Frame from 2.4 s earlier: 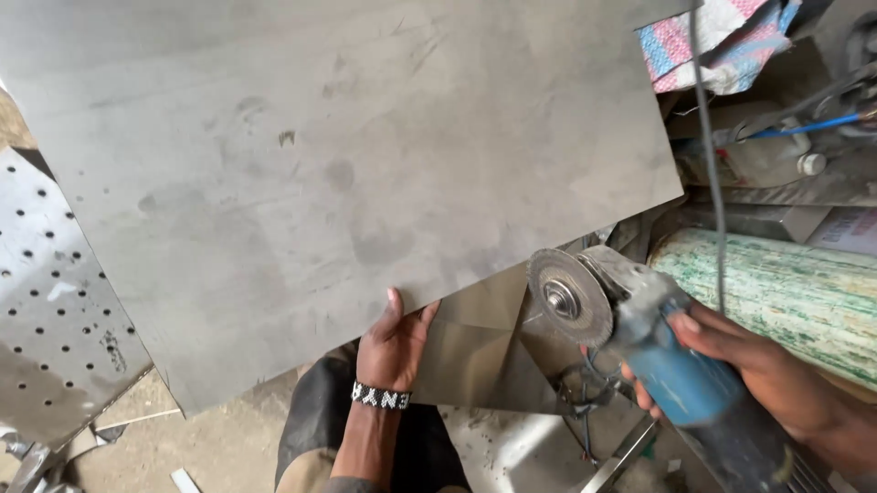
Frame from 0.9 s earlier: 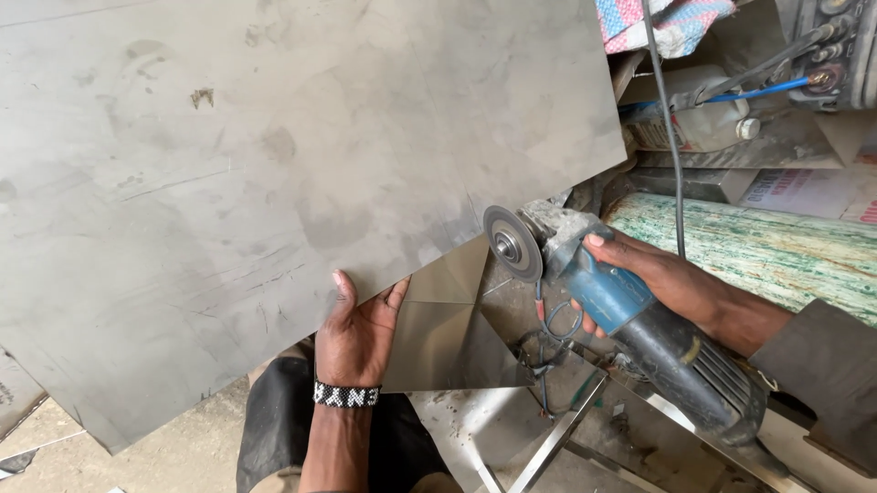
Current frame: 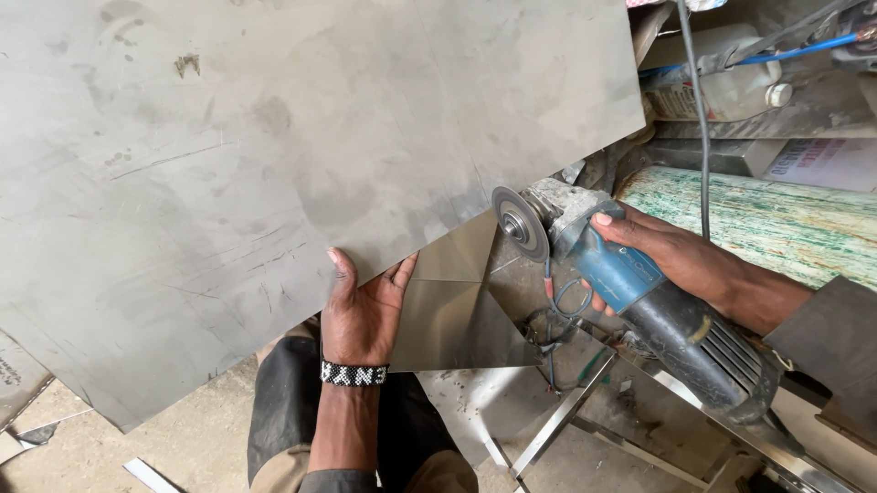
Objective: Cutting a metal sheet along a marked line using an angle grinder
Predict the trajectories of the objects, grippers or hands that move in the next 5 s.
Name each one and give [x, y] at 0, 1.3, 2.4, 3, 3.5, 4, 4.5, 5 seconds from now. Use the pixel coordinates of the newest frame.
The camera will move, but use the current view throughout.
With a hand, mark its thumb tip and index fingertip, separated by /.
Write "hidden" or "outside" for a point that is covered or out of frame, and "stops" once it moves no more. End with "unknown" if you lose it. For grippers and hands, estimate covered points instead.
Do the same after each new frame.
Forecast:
blue and black angle grinder: [637, 292] [626, 282] [621, 274] [619, 272] [612, 287] [618, 271] [616, 272] [612, 258]
right hand: [602, 225]/[588, 242] [589, 216]/[576, 237] [584, 206]/[564, 235] [582, 205]/[562, 240] [580, 230]/[563, 244] [582, 201]/[569, 235] [579, 203]/[565, 227] [577, 188]/[558, 219]

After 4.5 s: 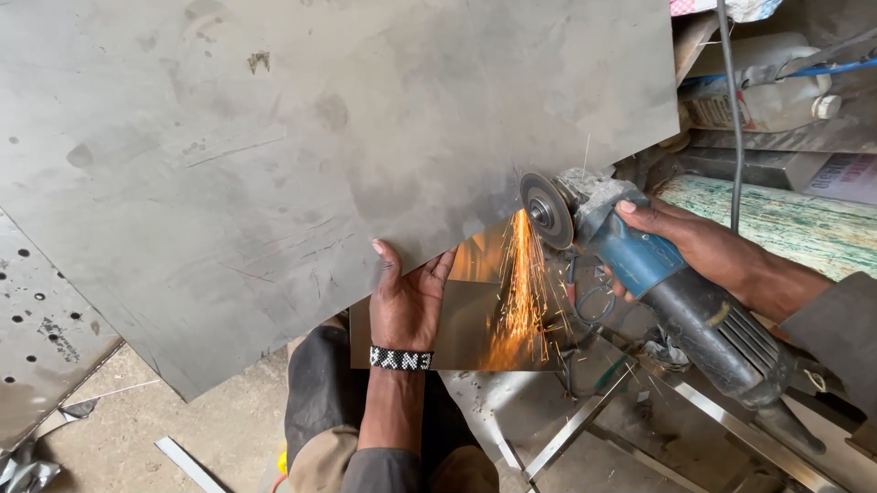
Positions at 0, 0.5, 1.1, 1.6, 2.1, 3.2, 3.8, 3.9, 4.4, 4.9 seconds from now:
blue and black angle grinder: [658, 278] [656, 264] [651, 250] [654, 269] [654, 253] [649, 240] [644, 223] [645, 220] [648, 260] [646, 236]
right hand: [625, 209]/[607, 232] [624, 194]/[601, 224] [619, 177]/[599, 208] [621, 202]/[599, 228] [622, 184]/[602, 206] [617, 168]/[595, 196] [616, 149]/[587, 183] [616, 144]/[585, 184] [615, 193]/[593, 226] [616, 161]/[587, 203]

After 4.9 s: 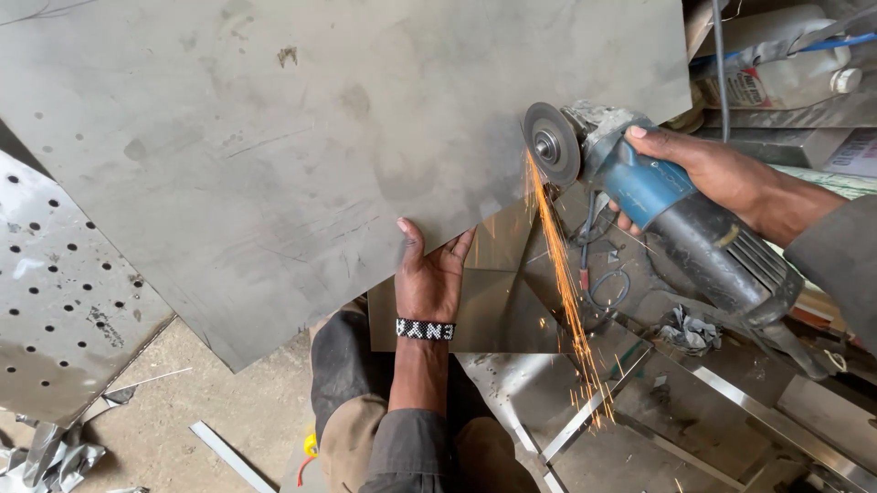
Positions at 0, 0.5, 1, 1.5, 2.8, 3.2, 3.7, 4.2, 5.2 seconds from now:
blue and black angle grinder: [663, 205] [655, 225] [661, 203] [660, 207] [651, 164] [655, 179] [656, 194] [657, 199] [653, 172]
right hand: [632, 133]/[604, 177] [625, 161]/[606, 195] [630, 134]/[599, 172] [626, 142]/[596, 182] [624, 90]/[594, 139] [627, 104]/[596, 151] [624, 128]/[598, 171] [622, 128]/[595, 174] [622, 102]/[594, 141]

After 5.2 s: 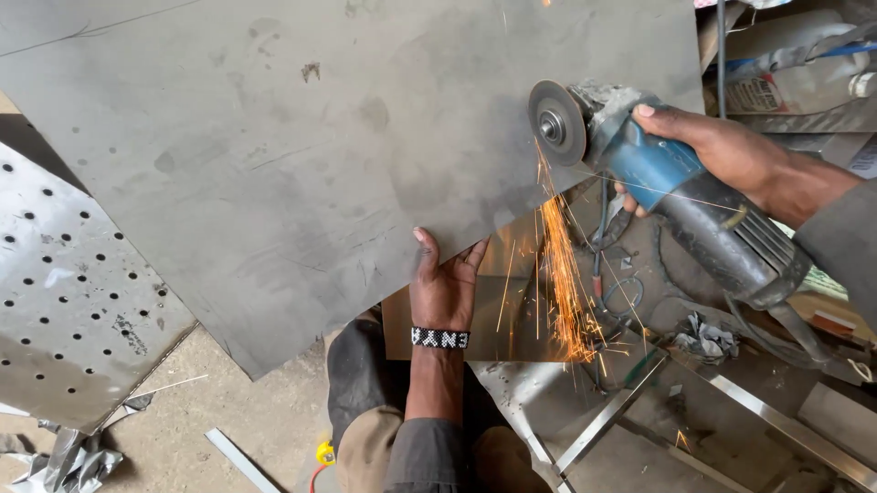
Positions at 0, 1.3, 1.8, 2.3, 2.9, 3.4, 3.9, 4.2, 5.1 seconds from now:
blue and black angle grinder: [671, 185] [670, 163] [664, 150] [665, 158] [666, 173] [662, 174] [660, 182] [658, 177] [648, 178]
left hand: [417, 232]/[445, 212] [417, 233]/[443, 213] [417, 232]/[442, 213] [417, 232]/[442, 214] [415, 231]/[443, 214] [416, 230]/[439, 217] [412, 230]/[442, 212] [413, 228]/[437, 208] [395, 226]/[432, 203]
right hand: [639, 115]/[611, 154] [637, 85]/[607, 140] [636, 72]/[599, 117] [636, 80]/[599, 120] [635, 96]/[605, 138] [633, 96]/[600, 143] [627, 107]/[595, 150] [629, 102]/[599, 147] [621, 105]/[593, 148]

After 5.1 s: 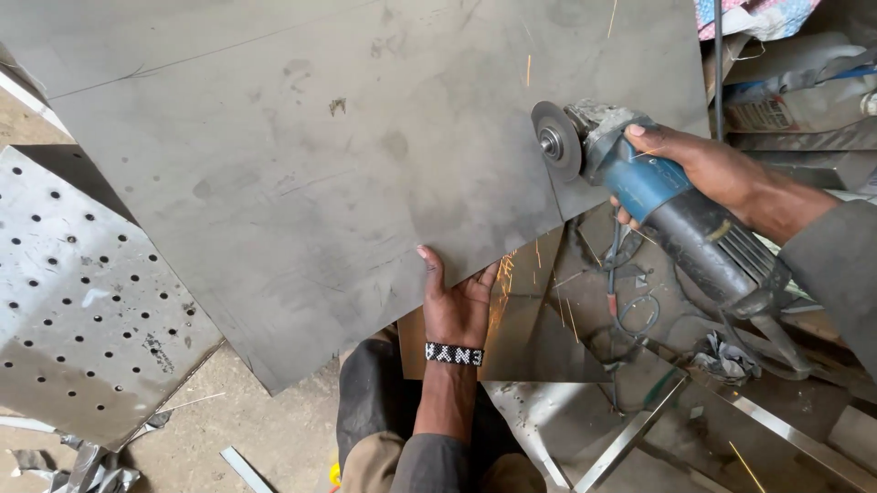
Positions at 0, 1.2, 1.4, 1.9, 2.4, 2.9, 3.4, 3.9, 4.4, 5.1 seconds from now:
blue and black angle grinder: [663, 200] [660, 159] [659, 154] [664, 175] [664, 173] [661, 173] [660, 154] [657, 138] [655, 129] [657, 143]
right hand: [636, 131]/[609, 171] [635, 82]/[604, 130] [638, 78]/[597, 118] [637, 99]/[608, 143] [638, 102]/[606, 143] [637, 100]/[603, 140] [639, 78]/[601, 118] [635, 62]/[595, 103] [636, 50]/[599, 93] [633, 63]/[602, 112]

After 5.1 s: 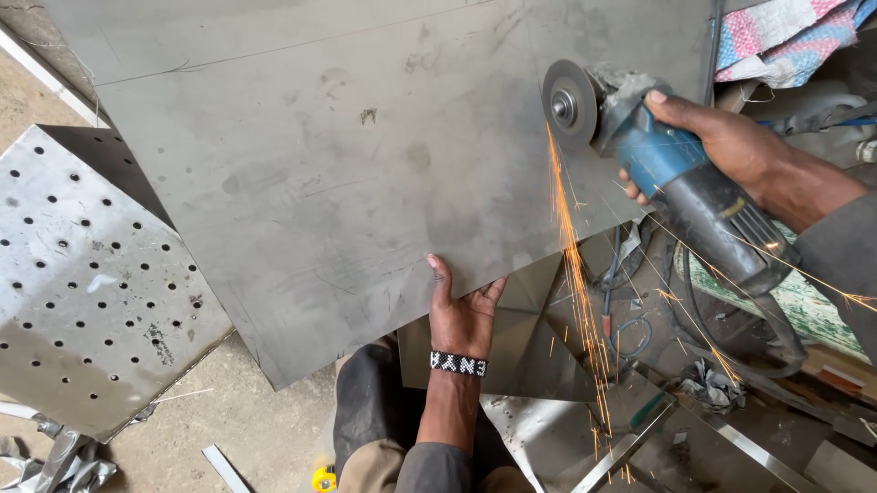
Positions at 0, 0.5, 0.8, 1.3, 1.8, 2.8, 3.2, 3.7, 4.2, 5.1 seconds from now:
blue and black angle grinder: [673, 175] [668, 186] [670, 184] [660, 199] [652, 188] [647, 189] [650, 175] [647, 161] [646, 146] [642, 142]
left hand: [429, 257]/[459, 236] [426, 258]/[458, 238] [417, 259]/[453, 238] [402, 262]/[441, 240] [400, 264]/[437, 243] stops
right hand: [656, 98]/[621, 141] [655, 113]/[615, 153] [659, 111]/[617, 147] [648, 125]/[611, 160] [638, 108]/[613, 149] [635, 109]/[604, 159] [636, 97]/[603, 143] [636, 78]/[598, 130] [637, 66]/[596, 118] [634, 58]/[595, 109]

